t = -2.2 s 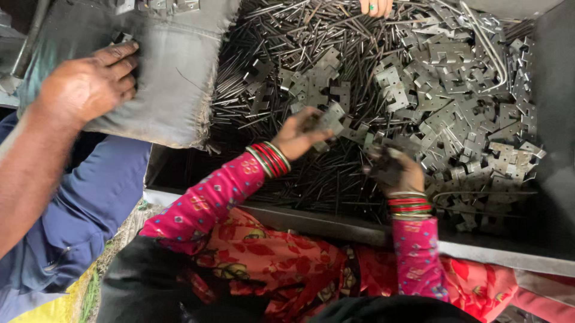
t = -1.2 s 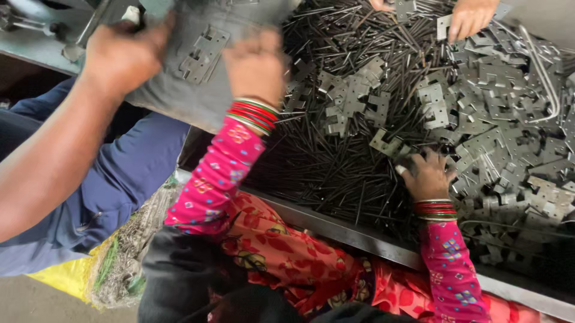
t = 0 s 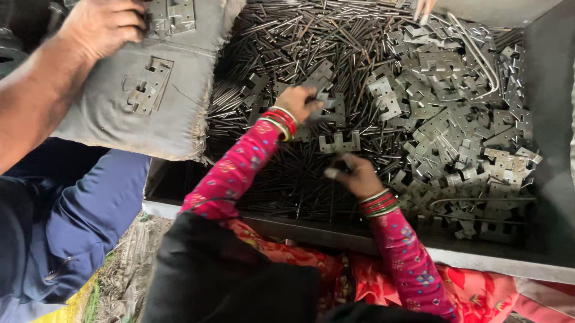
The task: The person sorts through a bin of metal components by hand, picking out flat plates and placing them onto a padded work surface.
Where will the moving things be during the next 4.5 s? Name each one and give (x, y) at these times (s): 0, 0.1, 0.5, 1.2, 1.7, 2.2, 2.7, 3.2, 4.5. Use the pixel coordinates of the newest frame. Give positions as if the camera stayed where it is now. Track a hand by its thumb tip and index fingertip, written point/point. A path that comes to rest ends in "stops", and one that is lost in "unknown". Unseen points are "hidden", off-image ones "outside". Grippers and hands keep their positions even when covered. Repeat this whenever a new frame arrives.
flat metal hinge plate: (316, 90) (326, 101) (328, 121) (331, 130) (322, 117) (108, 56) (110, 80) stops
flat metal hinge plate: (340, 165) (383, 143) (381, 157) (343, 144) (364, 141) hidden hidden hidden hidden
flat metal hinge plate: (340, 143) (340, 143) (340, 143) hidden hidden (319, 173) (319, 175) (339, 157) (357, 147)
flat metal hinge plate: hidden hidden hidden hidden hidden (296, 124) (296, 124) hidden (336, 131)
left hand: (321, 104)/(313, 98) (313, 90)/(314, 94) (326, 118)/(326, 106) (322, 136)/(325, 121) (312, 119)/(315, 104) (110, 69)/(100, 50) (289, 94)/(278, 94) (300, 135)/(308, 120) (330, 127)/(327, 120)
right hand: (328, 175)/(338, 167) (363, 157)/(364, 149) (380, 144)/(364, 139) (352, 146)/(366, 141) (360, 144)/(357, 137) (330, 180)/(335, 166) (327, 184)/(332, 170) (338, 169)/(341, 160) (366, 146)/(360, 132)

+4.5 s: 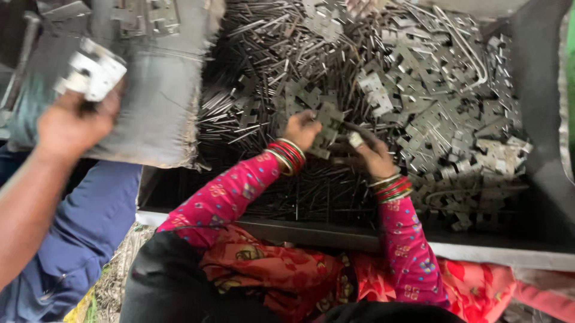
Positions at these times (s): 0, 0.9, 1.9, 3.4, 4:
flat metal hinge plate: (325, 127) (97, 86) (97, 86) (97, 86) hidden
flat metal hinge plate: hidden hidden hidden (322, 134) (205, 66)
left hand: (321, 123)/(318, 117) (260, 93)/(251, 82) (299, 131)/(299, 112) (316, 131)/(318, 116) (211, 86)/(212, 66)
right hand: (357, 142)/(350, 128) (415, 129)/(423, 122) (344, 130)/(351, 124) (376, 147)/(389, 138) (427, 131)/(438, 137)

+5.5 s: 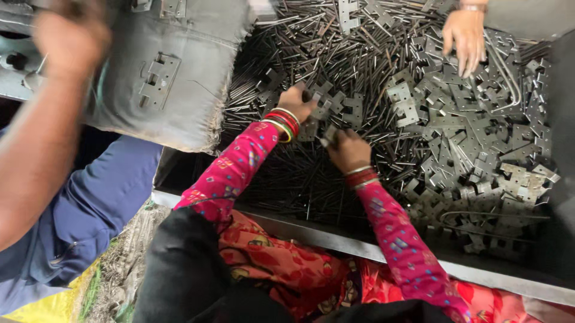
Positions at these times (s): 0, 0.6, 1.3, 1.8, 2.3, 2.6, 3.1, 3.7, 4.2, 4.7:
flat metal hinge plate: (320, 101) (320, 92) (315, 65) (137, 53) (157, 83) stops
flat metal hinge plate: (329, 136) (436, 146) hidden hidden hidden hidden hidden hidden hidden hidden
flat metal hinge plate: hidden hidden hidden hidden (493, 152) (442, 151) (349, 138) (400, 163) hidden hidden
flat metal hinge plate: hidden hidden hidden hidden hidden hidden (316, 111) (342, 110) (316, 79) (265, 77)
left hand: (315, 103)/(306, 95) (313, 80)/(315, 78) (295, 81)/(288, 78) (131, 55)/(114, 34) (322, 120)/(318, 115) (311, 110)/(312, 97) (304, 110)/(301, 95) (337, 109)/(339, 103) (295, 99)/(296, 84) (189, 64)/(176, 49)
right hand: (326, 141)/(340, 141) (440, 130)/(448, 135) (405, 151)/(422, 138) (441, 162)/(461, 157) (490, 172)/(486, 165) (434, 152)/(431, 140) (357, 148)/(359, 138) (409, 146)/(407, 141) (392, 146)/(405, 137) (433, 156)/(449, 153)

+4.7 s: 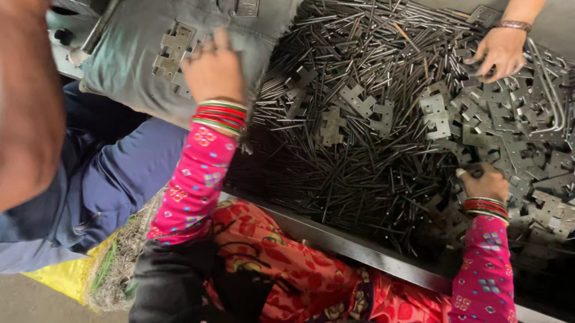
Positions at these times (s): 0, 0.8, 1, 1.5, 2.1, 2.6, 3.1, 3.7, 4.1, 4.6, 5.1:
flat metal hinge plate: (301, 70) (218, 56) (218, 56) (218, 56) hidden hidden hidden hidden hidden hidden hidden
flat metal hinge plate: (332, 126) (348, 117) (352, 115) (360, 110) (384, 102) (234, 45) (229, 50) (229, 50) (229, 50) hidden hidden
flat metal hinge plate: hidden (401, 137) (373, 132) (453, 168) hidden hidden hidden hidden hidden hidden hidden
flat metal hinge plate: hidden hidden hidden hidden hidden (330, 129) (336, 123) (344, 116) (348, 112) (380, 124) (390, 131)
flat metal hinge plate: hidden hidden hidden hidden hidden hidden (474, 164) (438, 148) (377, 136) (402, 158) hidden
left hand: (229, 49)/(219, 33) (335, 117)/(334, 107) (334, 113)/(332, 101) (358, 105)/(357, 102) (362, 118)/(367, 99) (220, 50)/(213, 38) (338, 120)/(335, 118) (342, 128)/(343, 112) (344, 116)/(340, 109) (376, 126)/(378, 117) (373, 141)/(380, 125)
right hand: (457, 171)/(475, 170) (390, 140)/(399, 142) (378, 142)/(382, 136) (476, 150)/(466, 150) (420, 160)/(430, 154) (452, 190)/(465, 184) (504, 178)/(508, 177) (413, 148)/(418, 135) (378, 149)/(386, 137) (417, 148)/(402, 142) (444, 132)/(466, 131)

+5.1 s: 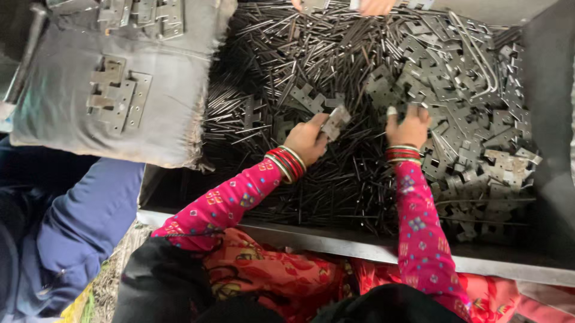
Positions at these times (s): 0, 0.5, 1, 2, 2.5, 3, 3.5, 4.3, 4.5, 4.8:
flat metal hinge plate: (335, 123) (312, 85) hidden hidden hidden hidden hidden hidden hidden hidden
flat metal hinge plate: hidden (396, 102) (414, 93) (382, 116) (431, 127) (341, 126) hidden hidden hidden hidden
flat metal hinge plate: hidden hidden (277, 131) (292, 124) (300, 120) (322, 134) (308, 98) (188, 57) (137, 77) hidden
left hand: (324, 134)/(327, 118) (296, 106)/(305, 84) (161, 62)/(144, 43) (287, 120)/(286, 113) (293, 110)/(292, 103) (324, 123)/(315, 116) (296, 112)/(302, 85) (202, 65)/(178, 52) (302, 112)/(295, 96) (354, 150)/(359, 137)
right hand: (391, 110)/(410, 105) (418, 97)/(425, 101) (436, 106)/(439, 97) (374, 121)/(387, 119) (452, 110)/(449, 115) (343, 123)/(333, 121) (407, 136)/(417, 115) (401, 133)/(406, 116) (398, 134)/(398, 123) (474, 141)/(489, 119)

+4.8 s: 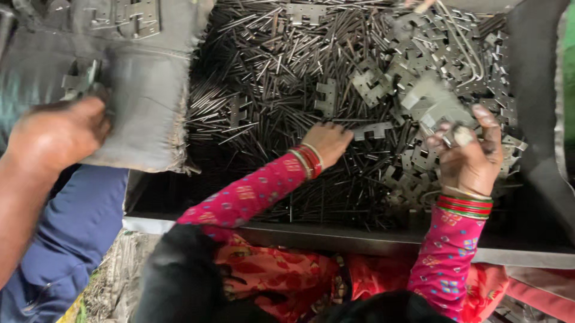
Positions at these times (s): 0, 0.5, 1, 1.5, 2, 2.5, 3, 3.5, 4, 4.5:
flat metal hinge plate: (370, 132) (346, 115) (316, 141) (351, 171) (128, 80) (122, 107) stops
flat metal hinge plate: (436, 106) (383, 159) (418, 148) hidden hidden hidden hidden hidden hidden hidden
flat metal hinge plate: (237, 111) (237, 111) (237, 111) (237, 111) (237, 111) (235, 109) (234, 107) (252, 99) (292, 116) (339, 155)
flat metal hinge plate: hidden hidden hidden hidden hidden (402, 154) (383, 159) (358, 161) (415, 169) (344, 176)
left hand: (341, 150)/(345, 137) (351, 118)/(342, 112) (309, 134)/(313, 125) (350, 186)/(345, 153) (123, 91)/(116, 79) (261, 109)/(260, 103) (247, 111)/(236, 108) (253, 98)/(244, 95) (292, 109)/(295, 104) (331, 176)/(331, 154)
right hand: (457, 136)/(470, 113) (379, 163)/(385, 154) (401, 147)/(408, 144) (362, 152)/(345, 148) (385, 164)/(398, 166) (425, 147)/(417, 147) (366, 162)/(373, 160) (355, 172)/(371, 169) (428, 156)/(422, 150) (351, 171)/(334, 162)

